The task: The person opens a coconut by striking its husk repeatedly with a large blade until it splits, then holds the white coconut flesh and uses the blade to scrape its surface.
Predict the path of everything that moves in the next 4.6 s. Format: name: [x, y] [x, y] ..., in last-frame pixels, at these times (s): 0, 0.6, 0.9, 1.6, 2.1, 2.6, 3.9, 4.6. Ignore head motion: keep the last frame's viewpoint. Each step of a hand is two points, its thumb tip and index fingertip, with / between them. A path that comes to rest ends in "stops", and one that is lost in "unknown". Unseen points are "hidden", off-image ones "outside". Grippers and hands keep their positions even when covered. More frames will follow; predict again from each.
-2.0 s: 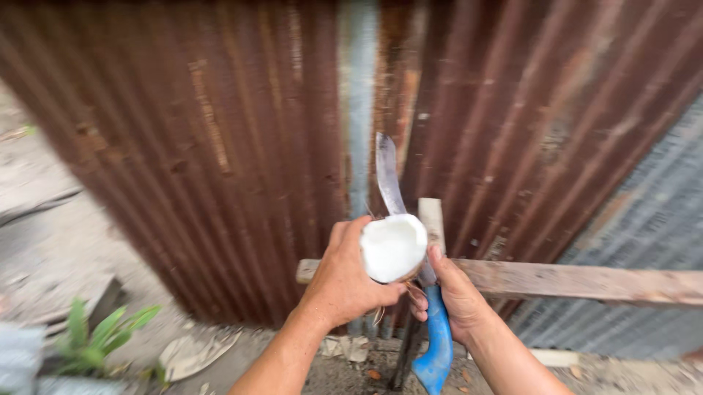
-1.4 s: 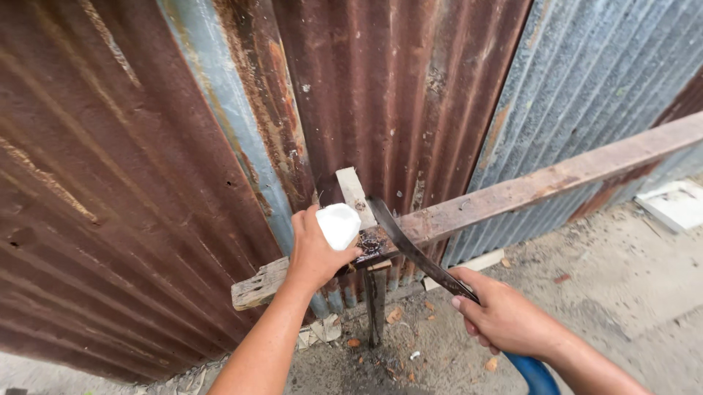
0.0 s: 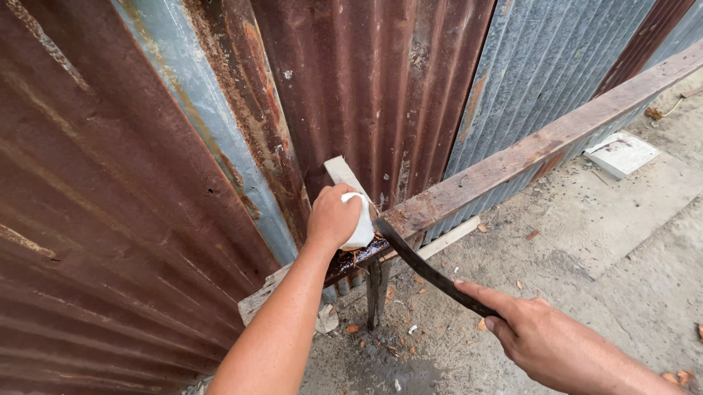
coconut piece with white flesh: [357, 223] [358, 221] [358, 221] [345, 222] [343, 212] [354, 214] [355, 219] [351, 223]
machete with blue handle: [467, 300] [486, 282] [496, 278] [454, 287] [460, 301] [463, 302] [474, 292] [462, 298]
left hand: [352, 199]/[355, 193] [365, 191]/[355, 194] [368, 196]/[360, 198] [325, 193]/[324, 196] [326, 193]/[324, 193] [333, 199]/[337, 191] [354, 196]/[344, 196] [345, 194]/[337, 194]
right hand: [471, 312]/[448, 273] [501, 301]/[470, 266] [508, 290]/[474, 261] [476, 316]/[457, 282] [472, 325]/[450, 288] [475, 321]/[451, 281] [485, 306]/[455, 268] [468, 315]/[437, 269]

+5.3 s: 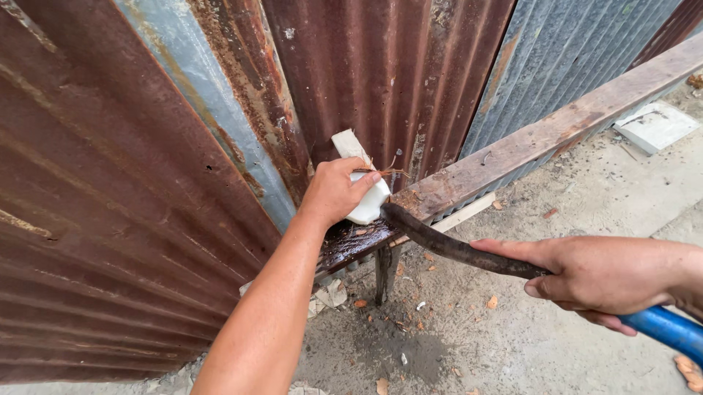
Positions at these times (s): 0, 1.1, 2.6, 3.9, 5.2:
coconut piece with white flesh: [368, 199] [362, 189] [356, 206] [344, 215] [314, 225]
machete with blue handle: [514, 267] [496, 265] [474, 296] [435, 258] [432, 292]
left hand: [377, 174]/[368, 169] [361, 163]/[354, 160] [358, 174]/[337, 183] [337, 185]/[324, 188] [277, 197]/[290, 201]
right hand: [535, 288]/[483, 245] [508, 282]/[470, 239] [497, 319]/[468, 275] [456, 287]/[424, 235] [484, 342]/[444, 285]

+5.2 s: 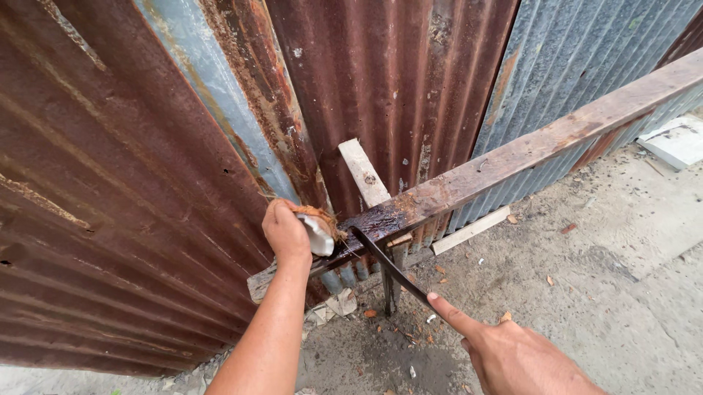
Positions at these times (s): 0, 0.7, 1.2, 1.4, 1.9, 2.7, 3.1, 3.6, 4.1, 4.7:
coconut piece with white flesh: [316, 232] [325, 235] [342, 234] [341, 236] [340, 233] [335, 226] [329, 226] [328, 226] [333, 230] [335, 229]
machete with blue handle: [422, 297] [368, 266] [371, 242] [364, 244] [367, 218] [422, 292] [428, 312] [427, 315] [429, 304] [441, 295]
left hand: [283, 205]/[295, 209] [302, 200]/[300, 222] [319, 205]/[314, 222] [316, 207]/[312, 222] [318, 207]/[315, 221] [309, 182]/[319, 199] [306, 179]/[313, 200] [308, 193]/[305, 203] [321, 200]/[320, 203] [329, 200]/[324, 203]
right hand: [471, 347]/[435, 291] [402, 324]/[381, 260] [400, 305]/[384, 242] [399, 306]/[374, 245] [392, 278]/[380, 219] [467, 341]/[435, 288] [466, 360]/[441, 305] [463, 361]/[437, 308] [452, 339]/[422, 288] [475, 319]/[446, 282]

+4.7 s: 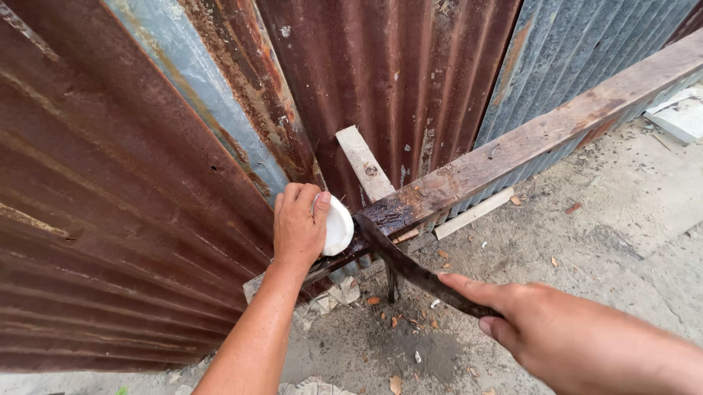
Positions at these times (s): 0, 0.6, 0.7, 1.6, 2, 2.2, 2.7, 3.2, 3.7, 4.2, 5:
coconut piece with white flesh: [335, 225] [331, 225] [333, 226] [378, 216] [402, 239] [406, 248] [418, 253] [422, 235] [405, 221] [406, 207] [367, 209]
machete with blue handle: [456, 298] [455, 293] [462, 289] [428, 216] [446, 210] [447, 215] [460, 228] [468, 229] [456, 218] [455, 203] [450, 219]
left hand: [327, 194]/[322, 197] [323, 194]/[317, 197] [322, 196]/[317, 197] [346, 227]/[368, 222] [376, 224]/[361, 199] [384, 226]/[379, 211] [401, 231]/[390, 224] [407, 211]/[391, 215] [449, 364]/[460, 315] [347, 234]/[340, 210] [345, 216]/[344, 191]
right hand: [496, 327]/[460, 282] [490, 320]/[452, 279] [493, 310]/[448, 267] [384, 242]/[401, 221] [409, 245]/[426, 213] [416, 253]/[429, 219] [425, 258]/[435, 225] [426, 240]/[445, 218] [418, 226]/[429, 204] [417, 213]/[428, 185] [411, 252]/[430, 225]

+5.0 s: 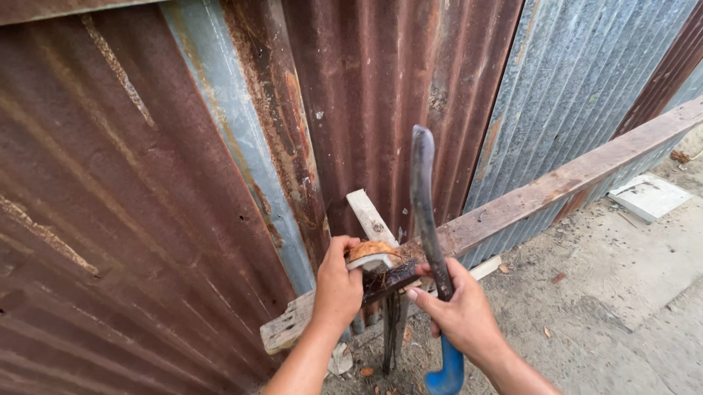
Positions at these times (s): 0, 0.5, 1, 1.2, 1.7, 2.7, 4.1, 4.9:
coconut piece with white flesh: [371, 258] [386, 280] [398, 272] [397, 276] [402, 270] [397, 261] [362, 268] [340, 241]
machete with blue handle: [438, 266] [406, 261] [419, 259] [418, 263] [425, 266] [423, 271] [434, 316] [454, 331]
left hand: [352, 264]/[353, 243] [382, 263]/[387, 251] [356, 240]/[379, 264] [378, 239]/[398, 266] [377, 241]/[405, 254] [366, 229]/[393, 257] [352, 258]/[358, 244] [330, 250]/[317, 229]
right hand: [409, 293]/[422, 272] [389, 307]/[398, 254] [384, 301]/[409, 257] [385, 300]/[407, 259] [393, 296]/[404, 257] [392, 285]/[401, 255] [445, 335]/[445, 316] [469, 357]/[467, 336]

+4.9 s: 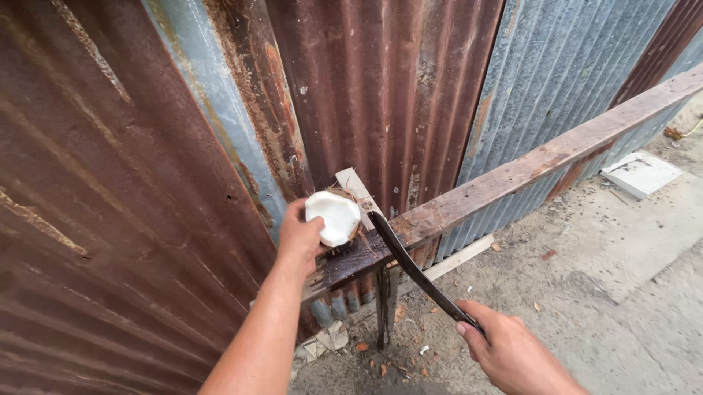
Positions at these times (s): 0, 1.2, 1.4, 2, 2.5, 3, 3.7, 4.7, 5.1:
coconut piece with white flesh: [333, 217] [357, 228] [364, 231] [373, 229] [375, 228] [365, 232] stops
machete with blue handle: [443, 302] [457, 313] [458, 313] [454, 297] [468, 303] [453, 306] [457, 291] stops
left hand: [322, 225]/[310, 205] [339, 226]/[340, 204] [347, 225]/[340, 209] [376, 210]/[361, 212] [378, 206]/[366, 210] [363, 204]/[351, 211] [377, 207]/[358, 203] [371, 209]/[352, 213] [369, 208]/[352, 212]
right hand: [456, 326]/[456, 307] [482, 344]/[466, 305] [483, 342]/[462, 301] [504, 336]/[468, 298] [496, 331]/[469, 292] [473, 329]/[453, 293] [496, 324]/[464, 283] [500, 320]/[472, 283] [503, 325]/[474, 287]

